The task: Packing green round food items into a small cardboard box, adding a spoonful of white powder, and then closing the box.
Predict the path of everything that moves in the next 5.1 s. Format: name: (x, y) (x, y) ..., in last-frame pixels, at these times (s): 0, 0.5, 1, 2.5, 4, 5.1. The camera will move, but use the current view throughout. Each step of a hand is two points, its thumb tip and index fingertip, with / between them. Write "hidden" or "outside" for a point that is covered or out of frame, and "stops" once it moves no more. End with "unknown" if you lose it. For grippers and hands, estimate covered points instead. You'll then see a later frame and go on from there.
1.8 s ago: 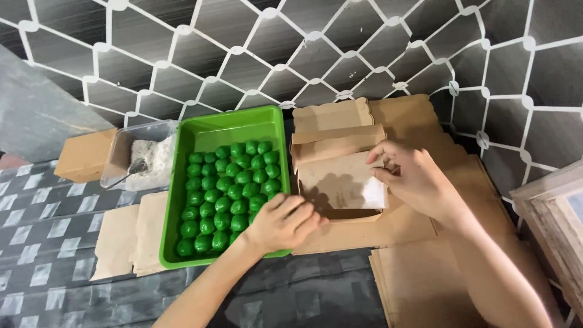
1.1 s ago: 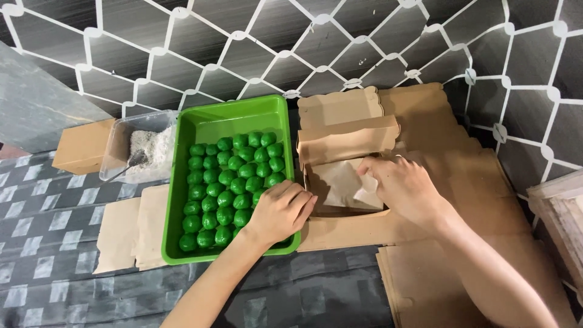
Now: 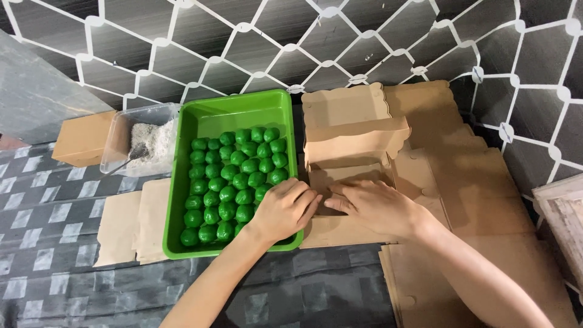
brown paper liner: (349, 179) (345, 182) (342, 194) stops
green round food ball: (200, 144) (200, 144) (200, 144) hidden (327, 182) (330, 179)
left hand: (320, 195)/(312, 202) (318, 194)/(309, 203) (314, 196)/(311, 188) (187, 154)/(196, 148) (326, 196)/(320, 176) (315, 173)/(303, 171)
right hand: (325, 198)/(335, 201) (320, 193)/(327, 186) (387, 160)/(369, 153) (379, 183)/(354, 161) (332, 197)/(318, 179) (350, 188)/(352, 186)

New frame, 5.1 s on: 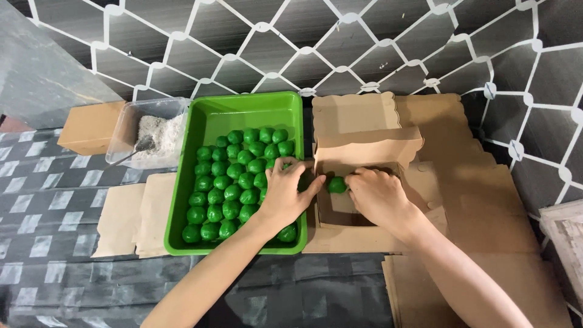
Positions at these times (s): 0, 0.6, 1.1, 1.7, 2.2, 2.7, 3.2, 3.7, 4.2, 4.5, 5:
green round food ball: (222, 141) (222, 141) hidden hidden (236, 133) (345, 189) stops
green round food ball: (235, 137) (235, 137) (235, 137) (235, 137) (235, 137) (235, 137) (235, 137) (235, 137) (235, 137) (232, 131) (227, 123)
left hand: (324, 178)/(311, 175) (326, 179)/(310, 177) (258, 139)/(256, 129) (223, 144)/(221, 136) (240, 143)/(232, 115) (345, 204)/(337, 173) (330, 187)/(325, 188) (329, 190)/(324, 190) (321, 185)/(311, 184) (241, 129)/(236, 120) (235, 134)/(228, 117)
right hand: (357, 195)/(358, 193) (346, 194)/(346, 192) (362, 190)/(364, 196) (375, 185)/(371, 176) (364, 192)/(353, 181) (350, 208)/(333, 187) (359, 198)/(353, 182) (358, 194)/(359, 185) (354, 192)/(359, 186) (357, 193)/(357, 182) (378, 180)/(373, 166)

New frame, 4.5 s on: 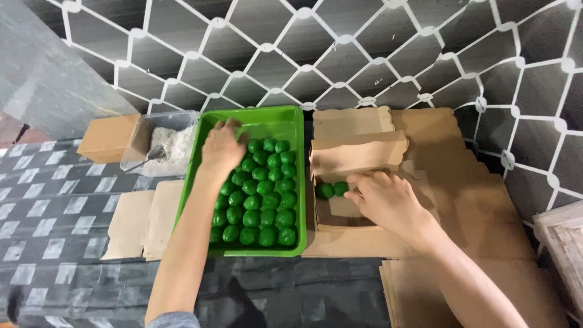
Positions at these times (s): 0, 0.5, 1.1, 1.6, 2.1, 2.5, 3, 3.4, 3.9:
green round food ball: (237, 139) (233, 131) (344, 189) (351, 189) stops
left hand: (246, 137)/(241, 129) (240, 141)/(234, 126) (342, 204)/(334, 180) (323, 181)/(314, 166) (322, 182)/(317, 174) (321, 181)/(318, 175) (320, 180)/(316, 175) stops
right hand: (353, 195)/(353, 186) (371, 180)/(367, 168) (352, 203)/(336, 190) (360, 198)/(360, 194) (366, 198)/(363, 189) (366, 198)/(362, 190) (372, 204)/(362, 190) (375, 196)/(363, 188) (369, 199)/(367, 196)

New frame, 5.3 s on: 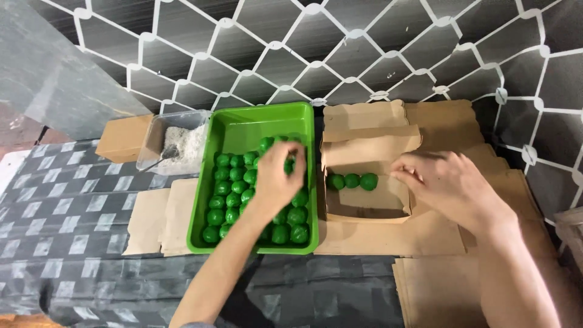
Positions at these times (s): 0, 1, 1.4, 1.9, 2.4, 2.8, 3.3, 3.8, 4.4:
green round food ball: (266, 144) (255, 124) (352, 176) (389, 180) (385, 181) (382, 182) (379, 183) (385, 178) (385, 178)
left hand: (298, 154)/(302, 149) (256, 135)/(257, 115) (348, 193)/(347, 163) (373, 199)/(365, 194) (371, 217)/(358, 197) (368, 215)/(359, 197) (367, 196)/(368, 188) (285, 148)/(296, 146) (279, 148)/(273, 136)
right hand: (397, 172)/(391, 174) (399, 177)/(396, 164) (376, 181)/(352, 161) (391, 186)/(387, 178) (394, 190)/(386, 192) (388, 184)/(383, 183) (400, 187)/(394, 191) (428, 162)/(416, 150) (399, 173)/(389, 159)

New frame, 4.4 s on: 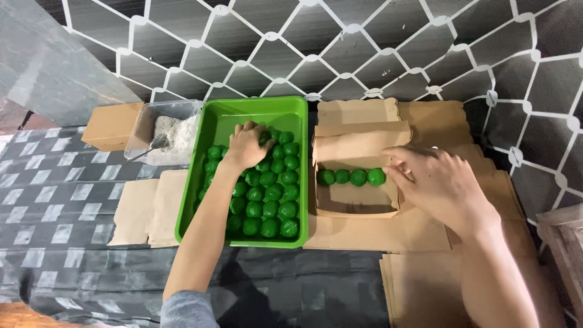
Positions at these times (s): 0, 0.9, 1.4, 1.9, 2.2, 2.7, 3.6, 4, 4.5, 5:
green round food ball: (265, 137) (307, 170) (336, 177) (336, 191) (333, 194) (327, 190) stops
green round food ball: (286, 138) (286, 138) (286, 138) (286, 138) (286, 138) (286, 138) hidden hidden (284, 120) (306, 170)
left hand: (273, 141)/(267, 129) (303, 184)/(311, 160) (313, 174)/(315, 165) (322, 180)/(314, 175) (321, 181)/(313, 177) (322, 180)/(316, 179) (294, 144)/(297, 141) (287, 142)/(286, 133) (287, 130)/(277, 115) (306, 179)/(296, 161)
right hand: (391, 168)/(382, 155) (326, 195)/(312, 167) (338, 190)/(331, 170) (347, 200)/(336, 190) (347, 201)/(344, 197) (341, 196)/(337, 200) (371, 171)/(361, 165) (371, 174)/(359, 165) (366, 176)/(354, 171) (319, 196)/(306, 168)

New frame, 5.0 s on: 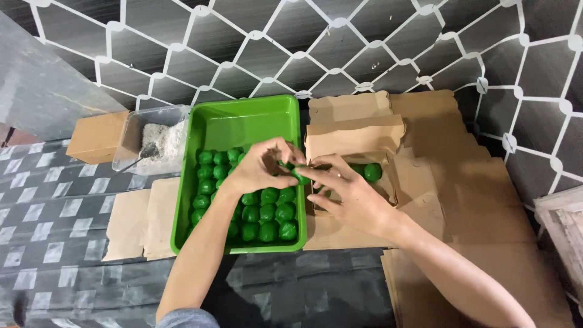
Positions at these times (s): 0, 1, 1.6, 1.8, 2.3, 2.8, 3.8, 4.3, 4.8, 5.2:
green round food ball: (299, 172) (336, 186) stops
green round food ball: (256, 150) (256, 150) (257, 149) (258, 149) (259, 149) (255, 149) (283, 158) (345, 184) (356, 188) (355, 190)
left hand: (299, 181)/(289, 163) (314, 182)/(305, 170) (286, 147)/(287, 141) (255, 139)/(259, 132) (252, 158)/(265, 140) (253, 155)/(259, 137) (277, 173)/(279, 146) (338, 197)/(330, 171) (322, 178)/(318, 174) (321, 179)/(318, 177)
right hand: (314, 198)/(299, 170) (346, 195)/(344, 188) (351, 194)/(351, 194) (367, 178)/(364, 177) (387, 177)/(382, 152) (382, 183)/(377, 156) (341, 192)/(323, 160) (347, 199)/(340, 178) (363, 196)/(354, 182) (365, 195)/(360, 187)

